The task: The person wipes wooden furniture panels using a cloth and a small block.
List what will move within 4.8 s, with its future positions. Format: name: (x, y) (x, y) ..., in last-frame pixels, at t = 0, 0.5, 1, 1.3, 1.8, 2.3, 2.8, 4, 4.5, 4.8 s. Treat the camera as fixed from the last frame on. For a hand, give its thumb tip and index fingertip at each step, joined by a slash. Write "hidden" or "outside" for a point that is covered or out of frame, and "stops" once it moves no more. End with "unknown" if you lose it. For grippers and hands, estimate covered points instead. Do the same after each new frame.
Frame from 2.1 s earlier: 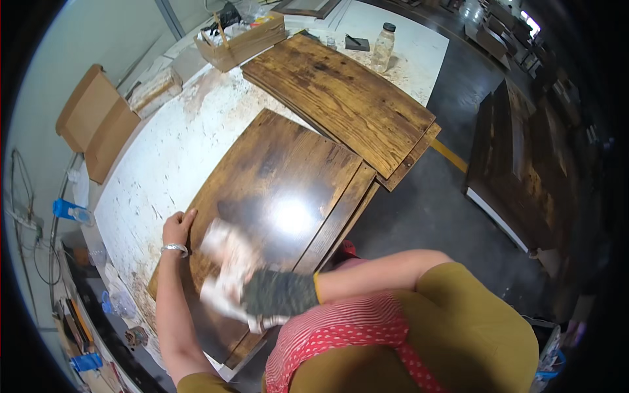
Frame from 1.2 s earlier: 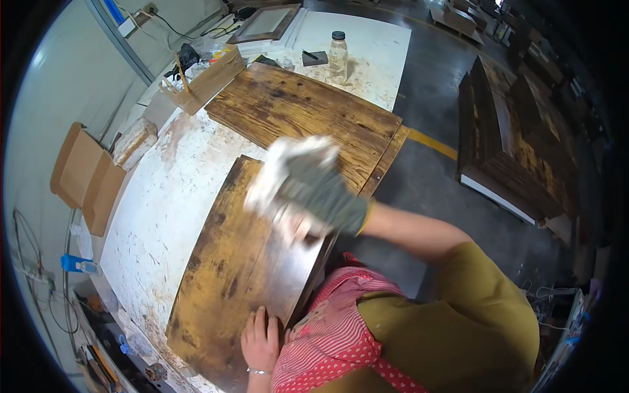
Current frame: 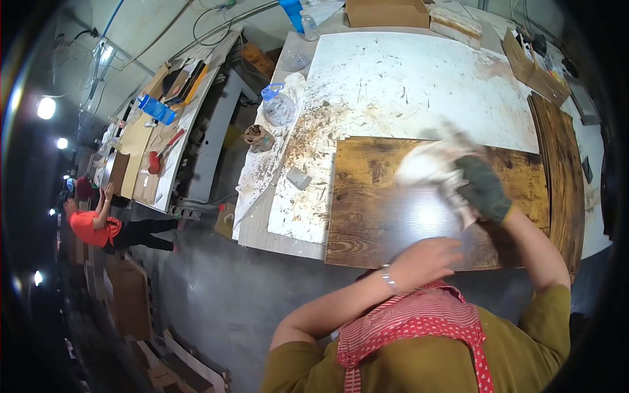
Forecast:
stained white cloth: (434, 167) (527, 206) (531, 207) (526, 296) (527, 294) (531, 295) (529, 293) (532, 295) (517, 308) (565, 285)
small sanding block: (298, 178) (350, 147) (418, 108) (572, 233) (569, 266) (573, 263) (573, 260) (564, 270) (553, 262) (566, 213)
left hand: (451, 272)/(462, 252) (314, 164)/(294, 162) (409, 107)/(409, 97) (568, 231)/(572, 222) (564, 267)/(572, 264) (566, 264)/(573, 264) (567, 258)/(574, 259) (560, 265)/(565, 269) (549, 258)/(553, 262) (567, 204)/(565, 201)
right hand: (461, 189)/(457, 166) (519, 231)/(528, 214) (506, 230)/(510, 224) (516, 307)/(508, 292) (534, 285)/(542, 276) (538, 283)/(548, 270) (536, 281)/(547, 266) (539, 283)/(546, 274) (524, 302)/(524, 291) (560, 287)/(567, 279)

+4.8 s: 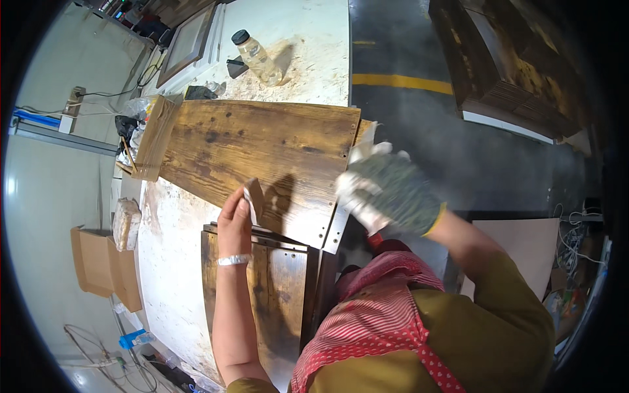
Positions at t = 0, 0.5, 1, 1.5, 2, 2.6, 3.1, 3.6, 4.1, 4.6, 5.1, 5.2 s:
stained white cloth: (360, 189) (433, 135) (408, 230) (408, 248) (361, 198) (361, 151) (382, 118) (362, 269) (370, 232) (263, 339) (243, 318) (276, 370)
small sanding block: (254, 200) (268, 192) (376, 133) (346, 206) (282, 268) (262, 293) (219, 346) outside hidden hidden hidden hidden
left hand: (243, 200)/(244, 188) (264, 187)/(263, 177) (377, 146)/(372, 132) (361, 226)/(363, 219) (289, 270)/(276, 265) (255, 289)/(253, 285) (213, 346)/(212, 340) outside outside (230, 378)/(227, 376) stops
right hand: (358, 205)/(352, 183) (428, 128)/(431, 126) (401, 220)/(402, 211) (403, 238)/(408, 233) (347, 224)/(349, 204) (377, 150)/(366, 149) (360, 115)/(363, 126) (358, 264)/(351, 258) (363, 214)/(355, 201) (274, 361)/(269, 355) (235, 346)/(232, 340) outside

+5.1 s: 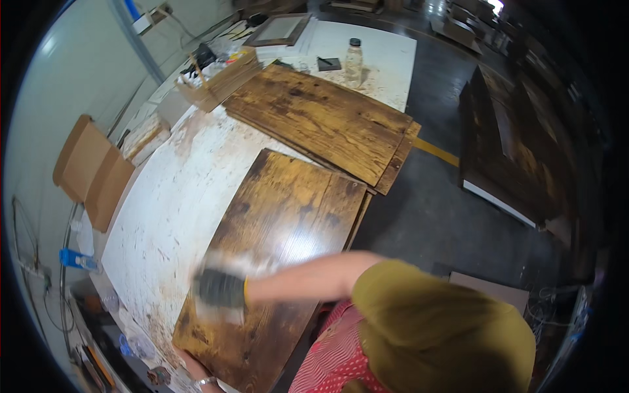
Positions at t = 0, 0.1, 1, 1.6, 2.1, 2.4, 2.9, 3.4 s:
stained white cloth: (234, 275) (244, 356) (280, 233) (300, 212) (312, 198) (320, 189) (317, 187) (272, 213)
rustic brown wooden panel: (270, 255) (270, 255) (270, 277) (267, 268) (277, 258) (277, 254) (281, 260) (225, 261)
left hand: (178, 349)/(176, 343) (176, 354)/(177, 347) (210, 267)/(201, 272) (196, 252)/(199, 264) (196, 254)/(202, 258) (200, 255)/(205, 256) (210, 249)/(203, 256) (150, 284)/(146, 290)
right hand: (211, 306)/(209, 299) outside (298, 243)/(281, 236) (315, 220)/(303, 209) (325, 204)/(314, 193) (326, 195)/(317, 183) (327, 199)/(318, 183) (281, 241)/(272, 222)

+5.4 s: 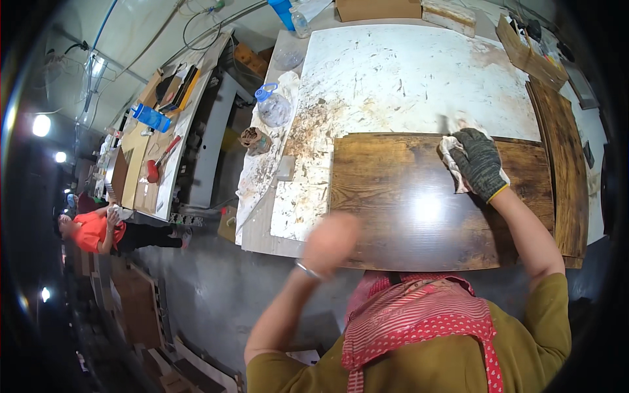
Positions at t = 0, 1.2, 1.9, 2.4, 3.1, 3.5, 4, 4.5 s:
stained white cloth: (455, 159) (424, 161) stops
small sanding block: (286, 167) (499, 231) (549, 281) (557, 273) (571, 273) (544, 265) (570, 266) (566, 265)
rustic brown wooden panel: (567, 167) (567, 167) (567, 167) (560, 183) hidden hidden (563, 190) (564, 191)
left hand: (349, 239)/(351, 232) (509, 223)/(514, 230) (552, 266)/(547, 267) (557, 193)/(561, 175) unknown
right hand: (461, 143)/(446, 144) (516, 250)/(512, 231) (562, 290)/(562, 267) (554, 276)/(554, 267) (568, 279)/(566, 271) (540, 272)/(550, 260) (562, 271)/(569, 263) (561, 266)/(566, 260)

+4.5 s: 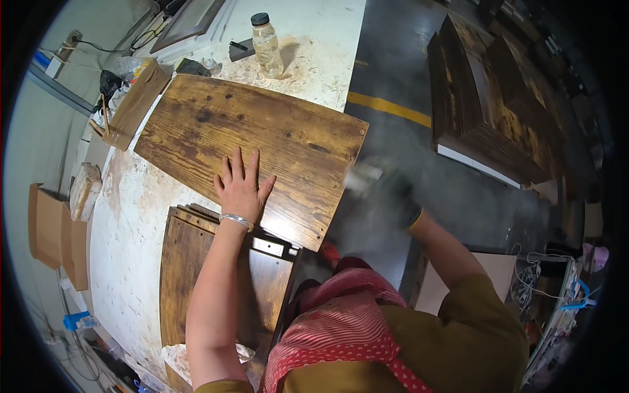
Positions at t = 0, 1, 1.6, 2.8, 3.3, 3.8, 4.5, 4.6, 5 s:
stained white cloth: (179, 358) (179, 358) (179, 358) (179, 358) (179, 358) (198, 364) (204, 343) (193, 213) (277, 201)
small sanding block: (359, 179) (353, 182) (374, 113) (365, 178) (238, 302) outside hidden hidden hidden
rustic brown wooden panel: (244, 300) (244, 300) (244, 300) (244, 300) (244, 300) (244, 300) (244, 300) (244, 300) (218, 322)
rustic brown wooden panel: (255, 150) (256, 149) hidden (245, 153) (221, 163) stops
right hand: (356, 187)/(355, 170) (354, 188)/(345, 173) (380, 121)/(378, 106) (370, 180)/(373, 160) (230, 334)/(220, 303) (236, 388)/(201, 377) (205, 332)/(197, 328) (195, 239)/(196, 227) (240, 204)/(249, 187)

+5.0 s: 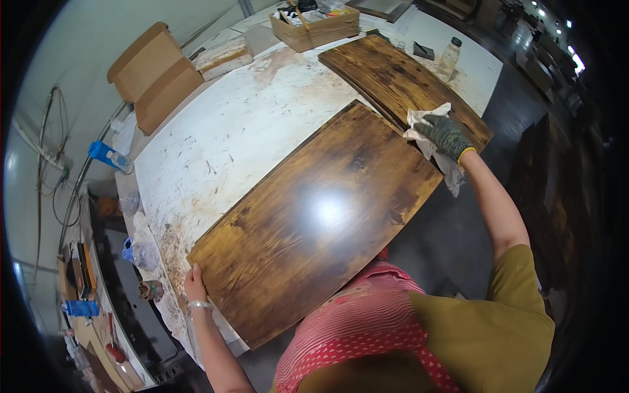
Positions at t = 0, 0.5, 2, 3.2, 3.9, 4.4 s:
stained white cloth: (432, 142) (419, 119) (223, 281) (405, 140) (507, 208) (485, 226)
rustic brown wooden panel: (314, 216) (284, 185) (287, 221) (294, 199) (418, 138) (445, 119)
left hand: (195, 265)/(202, 273) (126, 261)/(134, 251) (229, 307)/(226, 299) (192, 299)/(196, 296) (220, 153)/(218, 152) (370, 68)/(362, 58)
right hand: (421, 124)/(423, 122) (401, 98)/(393, 87) (251, 307)/(230, 302) (401, 134)/(398, 125) (498, 197)/(494, 192) (486, 215)/(481, 216)

